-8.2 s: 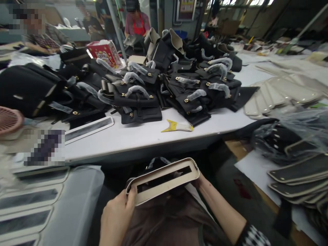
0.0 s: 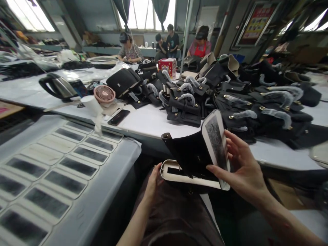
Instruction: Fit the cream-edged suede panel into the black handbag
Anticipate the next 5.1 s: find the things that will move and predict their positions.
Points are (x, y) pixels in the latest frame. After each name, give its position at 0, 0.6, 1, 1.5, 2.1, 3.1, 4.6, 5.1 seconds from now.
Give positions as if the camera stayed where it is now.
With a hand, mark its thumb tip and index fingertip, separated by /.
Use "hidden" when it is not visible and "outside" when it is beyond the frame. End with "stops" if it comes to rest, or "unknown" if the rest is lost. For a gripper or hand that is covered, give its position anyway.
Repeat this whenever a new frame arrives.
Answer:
black handbag with cream lining: hidden (181, 174) (182, 182) (183, 182) (183, 184) (191, 182) (194, 182) (195, 178)
cream-edged suede panel: (217, 148) (200, 157) (194, 166) (193, 168) (193, 172) (194, 169) stops
right hand: (210, 164)/(226, 133) (204, 167)/(206, 146) (199, 174)/(188, 154) (196, 175)/(185, 163) (190, 177)/(183, 172) (172, 172)/(166, 169) (169, 170)/(166, 164) (171, 169)/(168, 162)

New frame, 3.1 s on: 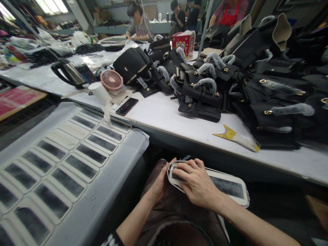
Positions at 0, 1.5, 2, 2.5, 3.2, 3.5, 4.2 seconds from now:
black handbag with cream lining: (202, 195) (206, 196) (209, 191) (209, 192) (209, 193) (210, 188) (201, 194)
left hand: (167, 164)/(176, 160) (170, 167)/(179, 166) (173, 167)/(179, 164) unknown
right hand: (180, 181)/(173, 176) (177, 177)/(173, 170) (179, 177)/(176, 169) (180, 177)/(178, 168) (182, 176)/(178, 167) (184, 162)/(180, 162) (171, 167)/(168, 168)

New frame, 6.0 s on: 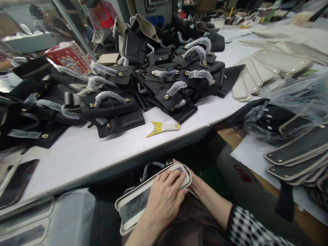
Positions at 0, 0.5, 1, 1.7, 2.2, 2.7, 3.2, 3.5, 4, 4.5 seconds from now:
black handbag with cream lining: (153, 190) (152, 190) (150, 191) (151, 201) (150, 200) (146, 203) (143, 199) (143, 200) (145, 217) (150, 213)
cream-edged suede panel: (153, 196) (152, 195) (149, 198) (148, 200) (148, 198) (144, 202) (142, 198) (143, 198) (143, 206) (148, 199)
left hand: (187, 190)/(188, 174) (188, 186)/(188, 173) (182, 185)/(185, 176) (174, 165)/(179, 166) (174, 165)/(180, 167) (171, 166)/(176, 168) (164, 166)/(173, 168) (164, 169)/(172, 165) (90, 208)/(104, 191) (104, 226)/(112, 206)

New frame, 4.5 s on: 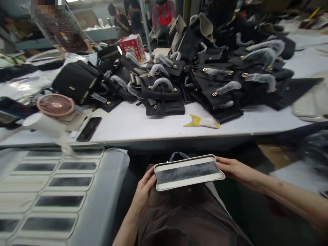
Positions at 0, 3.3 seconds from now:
black handbag with cream lining: (189, 183) (189, 171)
left hand: (155, 176)/(155, 167) (205, 167)/(209, 156)
right hand: (213, 163)/(206, 158) (183, 149)/(188, 154)

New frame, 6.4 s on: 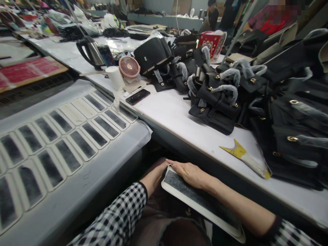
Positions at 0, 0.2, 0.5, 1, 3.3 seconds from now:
black handbag with cream lining: (192, 210) (197, 211) (204, 211) (205, 185) (206, 200)
cream-edged suede panel: (201, 200) (203, 200) (208, 201) (205, 194) (204, 201)
right hand: (173, 164)/(167, 161) (181, 170)/(173, 162) (207, 184)/(196, 172) (228, 192)/(216, 181) (240, 228)/(233, 230)

